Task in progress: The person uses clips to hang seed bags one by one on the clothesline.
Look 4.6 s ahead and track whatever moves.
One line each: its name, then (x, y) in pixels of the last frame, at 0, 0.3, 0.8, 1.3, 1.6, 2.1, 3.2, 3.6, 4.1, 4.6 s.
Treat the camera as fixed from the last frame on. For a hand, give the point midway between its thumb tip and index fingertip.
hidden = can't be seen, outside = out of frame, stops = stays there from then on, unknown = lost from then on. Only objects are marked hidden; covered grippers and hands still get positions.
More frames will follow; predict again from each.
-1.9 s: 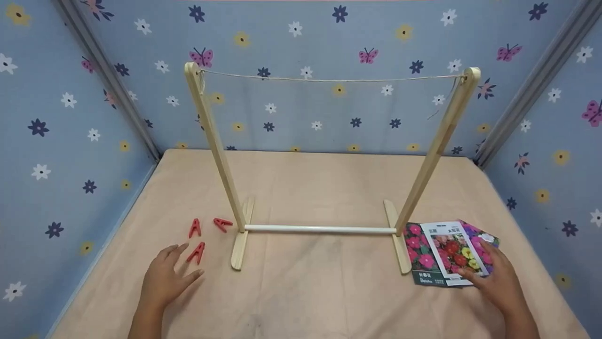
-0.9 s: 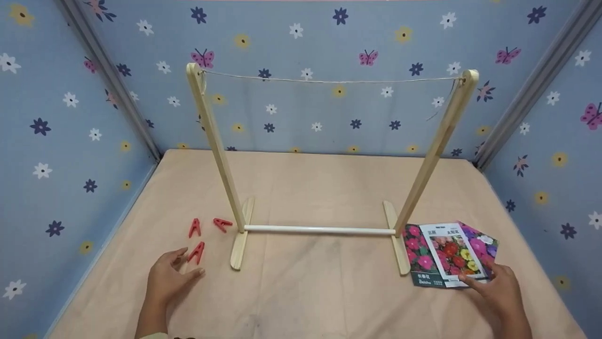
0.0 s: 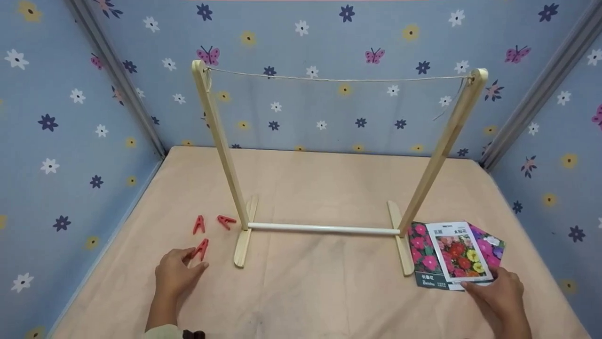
red clip: (201, 249) (201, 248) (203, 250) (211, 248) (216, 245) (216, 235) (227, 210) (224, 196) (219, 176) (206, 138)
white seed bag with colorful flowers: (459, 251) (462, 253) (464, 254) (464, 254) (466, 253) (475, 246) (414, 232) (393, 225) (372, 214) (349, 202)
left hand: (195, 252) (195, 251) (192, 250) (198, 246) (204, 243) (204, 234) (211, 207) (208, 192) (203, 172) (186, 134)
right hand: (470, 271) (474, 273) (480, 272) (484, 273) (484, 274) (487, 267) (425, 248) (408, 241) (391, 230) (373, 217)

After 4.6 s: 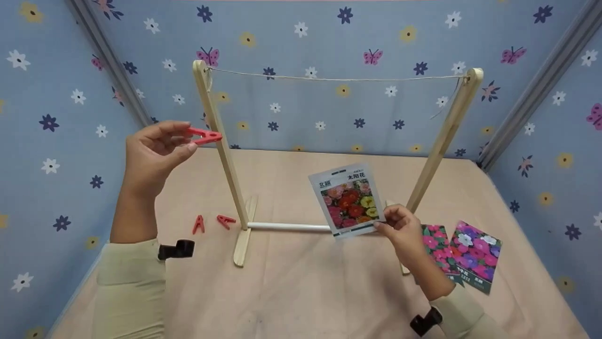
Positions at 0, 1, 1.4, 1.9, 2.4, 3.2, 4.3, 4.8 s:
red clip: (206, 137) (201, 77) (205, 55) (209, 57) (217, 61) (217, 61) (223, 70) (225, 72)
white seed bag with colorful flowers: (348, 201) (328, 174) (307, 162) (291, 147) (277, 131) (270, 132) (260, 117) (256, 116)
left hand: (186, 133) (179, 66) (185, 45) (191, 45) (198, 49) (200, 47) (206, 54) (210, 55)
right hand: (371, 216) (354, 190) (335, 178) (319, 163) (305, 150) (299, 150) (291, 140) (286, 143)

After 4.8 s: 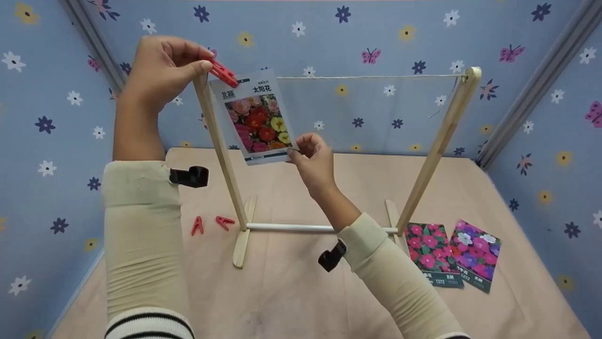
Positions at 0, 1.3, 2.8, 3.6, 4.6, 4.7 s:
left hand: (206, 57) (212, 58) (182, 82) (181, 139) (197, 205) (198, 210)
right hand: (284, 144) (281, 149) (303, 167) (319, 189) (355, 217) (359, 219)

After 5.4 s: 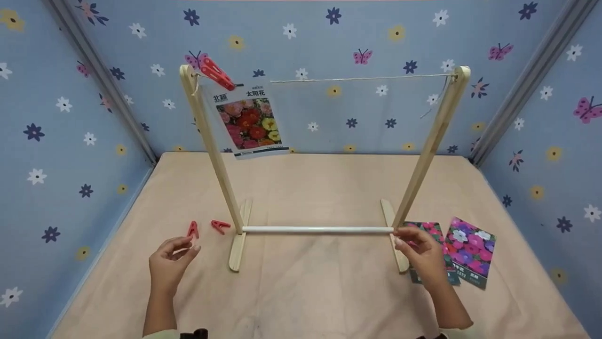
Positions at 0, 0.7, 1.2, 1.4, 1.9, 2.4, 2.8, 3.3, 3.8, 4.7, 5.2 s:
dark green seed bag with pink flowers: (434, 235) (434, 235) (434, 235) (434, 235) (434, 235) (434, 235) (434, 235) (425, 252) (429, 252) (432, 249) (434, 246)
right hand: (390, 231) (437, 229) (448, 239) (449, 246) (451, 255) (450, 263) (449, 265) (449, 267) (448, 266) (447, 270) (453, 265)

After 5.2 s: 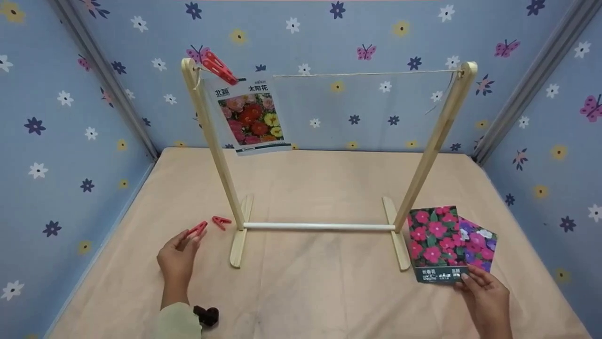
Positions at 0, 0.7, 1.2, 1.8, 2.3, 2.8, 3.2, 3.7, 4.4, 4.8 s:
red clip: (198, 230) (205, 222) (215, 213) (224, 205) (241, 194) (254, 187) (253, 178) (255, 164) (265, 142) (268, 133)
dark green seed bag with pink flowers: (437, 245) (445, 236) (438, 231) (434, 223) (410, 214) (402, 204) (394, 196) (384, 191) (374, 178) (361, 170)
left hand: (186, 228) (195, 223) (202, 214) (211, 205) (229, 194) (241, 187) (239, 179) (241, 164) (249, 142) (251, 131)
right hand: (455, 263) (459, 258) (454, 252) (448, 243) (426, 233) (420, 223) (413, 216) (407, 208) (400, 196) (389, 189)

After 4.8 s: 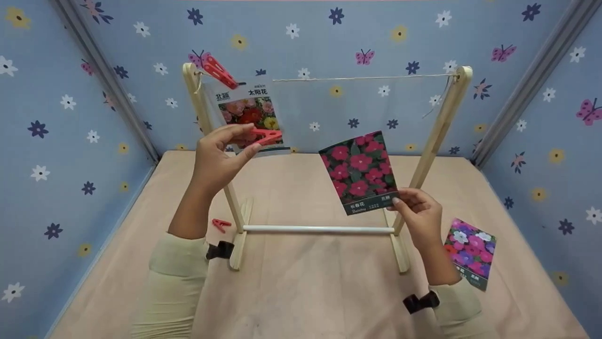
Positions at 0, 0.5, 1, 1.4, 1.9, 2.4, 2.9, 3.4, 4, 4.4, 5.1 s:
red clip: (267, 137) (266, 125) (264, 102) (268, 84) (277, 77) (288, 75) (303, 73) (305, 76) (309, 80) stops
dark green seed bag with pink flowers: (359, 173) (344, 172) (337, 166) (334, 157) (329, 146) (325, 140) (327, 132) (323, 126) stops
left hand: (251, 134) (250, 120) (248, 97) (250, 79) (261, 67) (274, 64) (289, 58) (292, 62) (297, 66) stops
right hand: (388, 192) (374, 189) (366, 183) (363, 176) (356, 168) (351, 163) (350, 158) (346, 153) (343, 152) (339, 153) (338, 153)

